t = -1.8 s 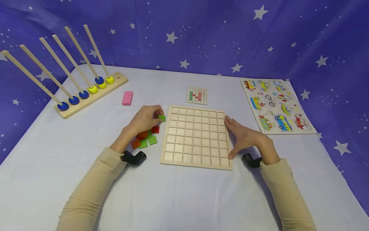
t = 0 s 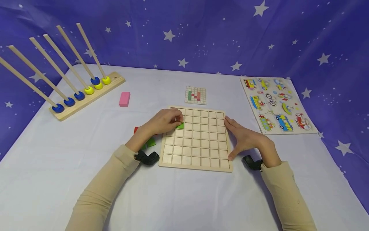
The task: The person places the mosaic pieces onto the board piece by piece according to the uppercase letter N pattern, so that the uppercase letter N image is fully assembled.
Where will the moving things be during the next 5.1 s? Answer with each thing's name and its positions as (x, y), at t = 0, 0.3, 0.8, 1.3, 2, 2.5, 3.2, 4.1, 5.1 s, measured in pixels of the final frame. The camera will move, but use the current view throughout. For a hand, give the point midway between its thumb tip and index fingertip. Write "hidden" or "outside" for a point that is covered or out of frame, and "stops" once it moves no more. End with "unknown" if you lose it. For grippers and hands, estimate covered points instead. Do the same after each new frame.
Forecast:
green square tile: (146, 136) (146, 136) (146, 136) (145, 137) (147, 130) (171, 125) (179, 132) stops
green square tile: (150, 142) (150, 142) (150, 142) (150, 142) (150, 142) (150, 142) (150, 142) (150, 142) (152, 127)
left hand: (180, 123) (175, 120) (141, 123) (143, 137) (146, 131) (170, 125) (179, 132) (149, 123) (152, 126)

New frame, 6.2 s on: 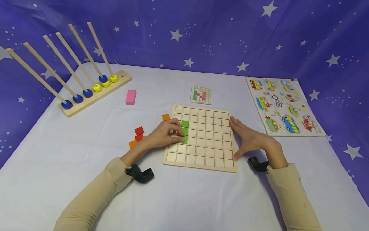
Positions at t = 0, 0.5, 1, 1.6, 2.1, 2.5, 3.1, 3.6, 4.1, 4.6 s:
green square tile: (140, 148) (140, 148) (141, 146) (146, 134) (152, 122) (173, 134) (182, 148) stops
left hand: (184, 140) (168, 133) (141, 146) (144, 136) (152, 124) (173, 136) (182, 150) (182, 148) (174, 134) (139, 123)

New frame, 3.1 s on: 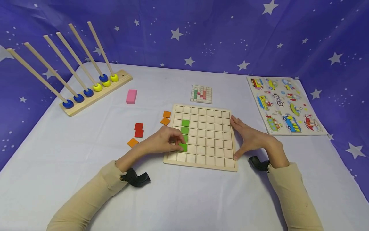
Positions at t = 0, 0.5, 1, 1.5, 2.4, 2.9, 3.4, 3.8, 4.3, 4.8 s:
red square tile: (139, 133) (139, 133) (139, 133) (139, 133) (160, 117) (191, 127) (193, 132) stops
left hand: (182, 149) (183, 148) (174, 133) (139, 123) (162, 117) (192, 127) (195, 131) (191, 128) (151, 115) (143, 120)

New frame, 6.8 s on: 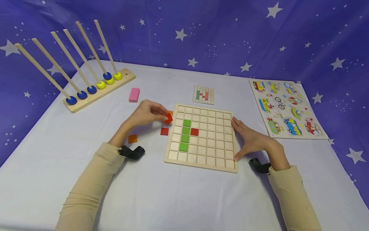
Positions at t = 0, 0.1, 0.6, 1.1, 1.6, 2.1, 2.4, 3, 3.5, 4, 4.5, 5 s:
red square tile: (168, 119) (172, 119) (195, 128) (202, 135) (203, 134) (203, 141) stops
red square tile: (164, 132) (164, 132) (164, 132) (164, 132) (164, 132) (164, 132) (164, 132) (164, 132) (164, 130) (160, 113) (174, 108) (208, 131)
left hand: (166, 117) (170, 118) (193, 128) (201, 134) (203, 134) (204, 141) (203, 138) (166, 126) (161, 129) (158, 112) (173, 108) (206, 130)

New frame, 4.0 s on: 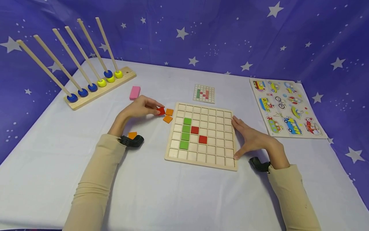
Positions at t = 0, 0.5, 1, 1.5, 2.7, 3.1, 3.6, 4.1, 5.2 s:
red square tile: (161, 111) (175, 107) (208, 129) (212, 149) stops
orange square tile: (170, 112) (170, 112) (170, 112) (170, 112) (170, 112) (169, 112) (169, 112) (167, 113) (192, 106)
left hand: (159, 110) (174, 106) (206, 129) (210, 148) (207, 142) (189, 114) (168, 112) (167, 111) (192, 105)

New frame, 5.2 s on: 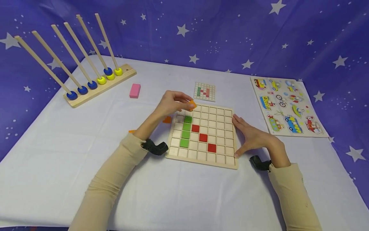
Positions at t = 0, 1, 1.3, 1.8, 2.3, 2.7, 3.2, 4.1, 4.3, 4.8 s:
orange square tile: (193, 105) (213, 140) stops
orange square tile: (167, 119) (167, 119) (167, 119) (167, 119) (166, 119) (160, 100) (180, 99) (213, 130) stops
left hand: (192, 103) (213, 139) (211, 136) (181, 114) (165, 118) (161, 99) (180, 97) (214, 129) (213, 130) (210, 125)

